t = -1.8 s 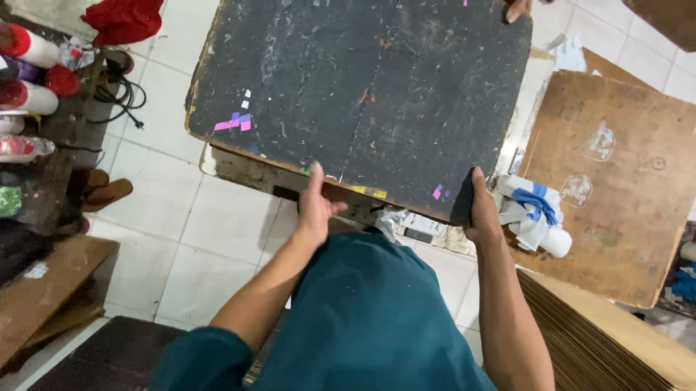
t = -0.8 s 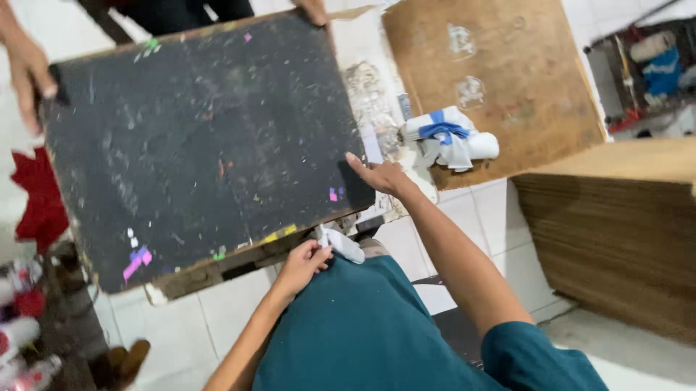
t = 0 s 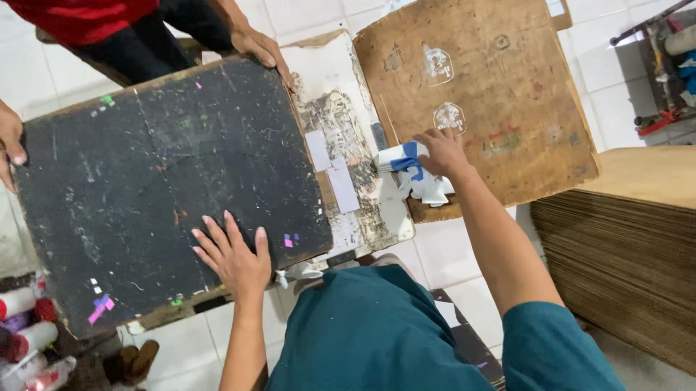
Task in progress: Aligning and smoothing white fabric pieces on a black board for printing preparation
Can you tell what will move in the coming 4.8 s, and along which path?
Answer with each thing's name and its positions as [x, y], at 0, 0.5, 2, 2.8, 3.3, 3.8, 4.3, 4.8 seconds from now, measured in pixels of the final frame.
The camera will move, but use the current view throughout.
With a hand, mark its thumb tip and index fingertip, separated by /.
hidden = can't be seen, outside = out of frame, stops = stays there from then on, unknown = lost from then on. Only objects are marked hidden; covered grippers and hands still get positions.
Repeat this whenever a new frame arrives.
stack of white fabric pieces: [405, 159] [410, 120] [326, 207] [271, 208] [295, 210] [339, 215] [350, 212] [311, 217]
blue fabric tie with white scrap: [409, 165] [414, 125] [400, 190] [355, 224] [365, 210] [369, 219] [336, 187] [425, 165]
left hand: [260, 232]/[227, 214] [268, 226]/[232, 208] [318, 204]/[322, 204] [278, 211]/[265, 195] [293, 210]/[280, 191] [348, 219]/[328, 205] [369, 229]/[349, 204] [315, 225]/[302, 202]
right hand: [421, 157]/[415, 140] [426, 131]/[417, 120] [486, 149]/[480, 147] [463, 259]/[462, 271] [440, 201]/[425, 185] [376, 228]/[375, 230] [376, 209]/[358, 204] [478, 139]/[473, 174]

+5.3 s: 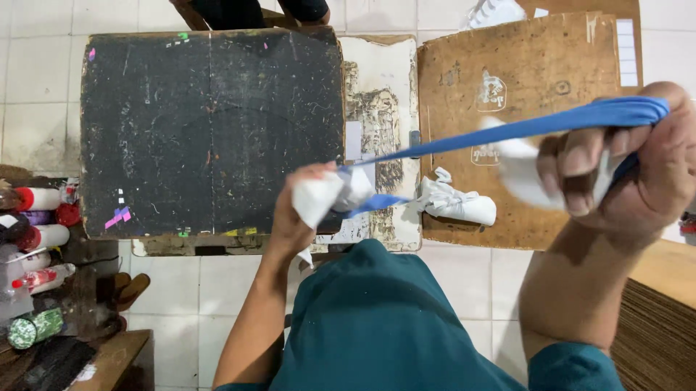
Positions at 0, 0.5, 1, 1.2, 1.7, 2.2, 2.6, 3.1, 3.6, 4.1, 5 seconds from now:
black board: [212, 133] [212, 133] [212, 133] [212, 133] [212, 133] [212, 133] [212, 133] [212, 133] [224, 132] [187, 138] [207, 127]
stack of white fabric pieces: [329, 194] [329, 221] [355, 214] [364, 210] [386, 216] [407, 219] [428, 219] [391, 214] hidden hidden hidden
blue fabric tie with white scrap: [544, 128] [488, 38] [414, 106] [413, 118] stops
left hand: [328, 196]/[323, 176] [310, 214]/[316, 200] [333, 208]/[330, 187] [352, 212]/[345, 182] [383, 219]/[377, 190] [308, 239]/[314, 221] [248, 258]/[242, 270] [194, 284]/[197, 274] [90, 234]/[53, 214] [107, 238]/[64, 197] [56, 173]/[94, 177]
right hand: [680, 114]/[623, 142] [652, 34]/[579, 53] [402, 137]/[391, 130] [371, 204]/[369, 167] [397, 200]/[394, 198] [409, 217]/[418, 203] [419, 233]/[428, 216] [378, 203]/[397, 192] [334, 162]/[345, 160] [322, 169]/[329, 168] [336, 158]/[331, 167]

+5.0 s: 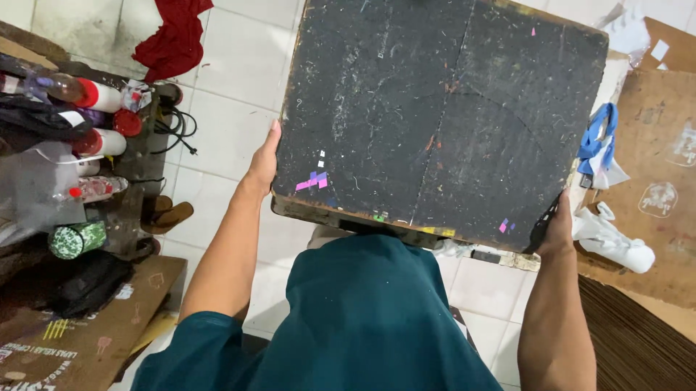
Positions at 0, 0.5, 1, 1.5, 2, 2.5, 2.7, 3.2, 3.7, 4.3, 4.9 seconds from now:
left hand: [276, 124]/[279, 128] [281, 129]/[285, 133] [274, 146]/[256, 135] [391, 213]/[382, 219] [493, 256]/[489, 259] [503, 274]/[497, 277] [501, 280]/[496, 282] [504, 284]/[498, 284] [499, 285]/[496, 285] [524, 293]/[517, 291] [545, 319]/[538, 311]
right hand: [565, 188]/[533, 187] [568, 185]/[537, 184] [581, 208]/[565, 199] [545, 265]/[549, 257] [525, 254]/[533, 243] [559, 249]/[560, 244] [560, 263]/[560, 256] [552, 265]/[554, 260] [558, 259]/[559, 261] outside [658, 353]/[657, 352]

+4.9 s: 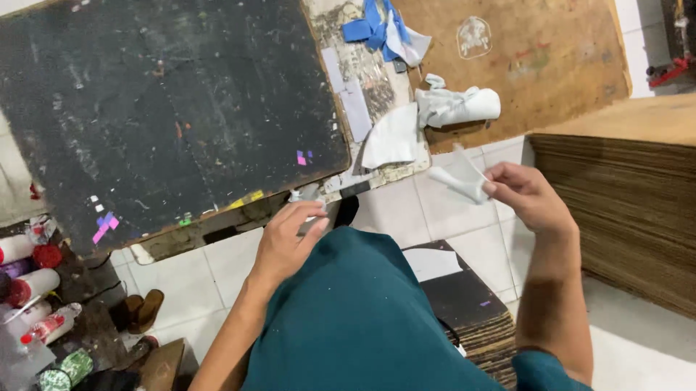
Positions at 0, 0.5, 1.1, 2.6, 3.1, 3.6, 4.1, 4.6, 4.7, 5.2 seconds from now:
white semicircular fabric piece: [460, 177] [285, 191] [164, 191] [163, 107] [201, 151] [205, 159] stops
left hand: [326, 224]/[324, 219] [188, 251]/[192, 241] [135, 228]/[114, 219] [39, 162]/[44, 150] [114, 199]/[117, 191] [126, 212]/[130, 208] [131, 213]/[132, 213] [210, 188]/[183, 142] [187, 169]/[143, 132] [269, 219]/[262, 164]
right hand: [482, 189]/[482, 188] [291, 176]/[293, 172] [121, 184]/[133, 183] [224, 98]/[223, 96] [258, 161]/[259, 157] [264, 172]/[263, 167] [266, 174]/[264, 168] [264, 174]/[263, 167] [266, 175]/[265, 168] [274, 166]/[274, 155]

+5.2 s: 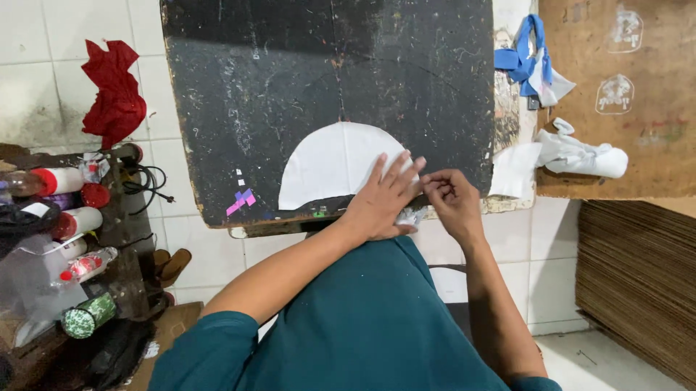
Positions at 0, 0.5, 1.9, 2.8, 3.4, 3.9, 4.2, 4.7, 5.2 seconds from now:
white semicircular fabric piece: hidden hidden hidden hidden [599, 162] [445, 188] [380, 209] [337, 94] [323, 5]
left hand: [415, 239]/[423, 185] [337, 228]/[304, 186] [354, 168]/[332, 128] [410, 162]/[388, 125] [412, 163]/[391, 123] [380, 171]/[403, 170] [374, 203]/[385, 197] [296, 96]/[302, 85] [273, 26]/outside
right hand: [432, 189]/[433, 178] [345, 207]/[341, 168] [434, 224]/[446, 188] [483, 196]/[487, 190] [667, 158]/[651, 157] [421, 251]/[419, 245] [474, 135]/[421, 132] [392, 92]/[388, 89] [403, 26]/[406, 11]

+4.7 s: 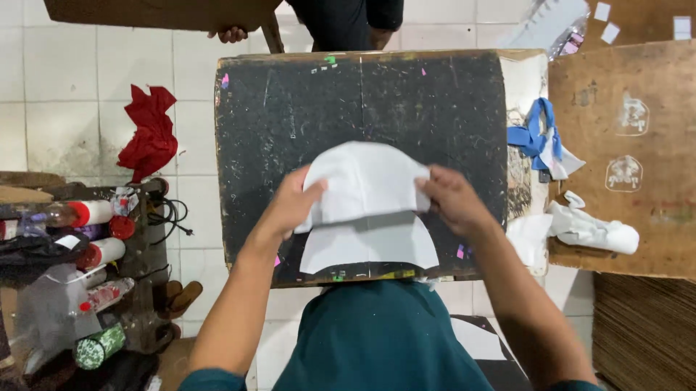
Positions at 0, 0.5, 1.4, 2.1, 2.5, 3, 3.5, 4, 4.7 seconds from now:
white semicircular fabric piece: [364, 182] [355, 104] [368, 85] [375, 56] [366, 88] [362, 102] stops
left hand: [329, 184]/[334, 173] [312, 121]/[302, 89] [306, 85]/[311, 78] [298, 49]/[305, 41] [301, 111]/[305, 104] [301, 132]/[302, 129] [302, 134]/[302, 133] [302, 133]/[300, 130] [352, 156]/[325, 117]
right hand: [413, 183]/[410, 179] [424, 120]/[427, 108] [442, 85]/[440, 79] [455, 46]/[453, 42] [435, 112]/[436, 109] [432, 130]/[435, 127] [432, 132]/[435, 128] [437, 134]/[438, 123] [380, 162]/[390, 116]

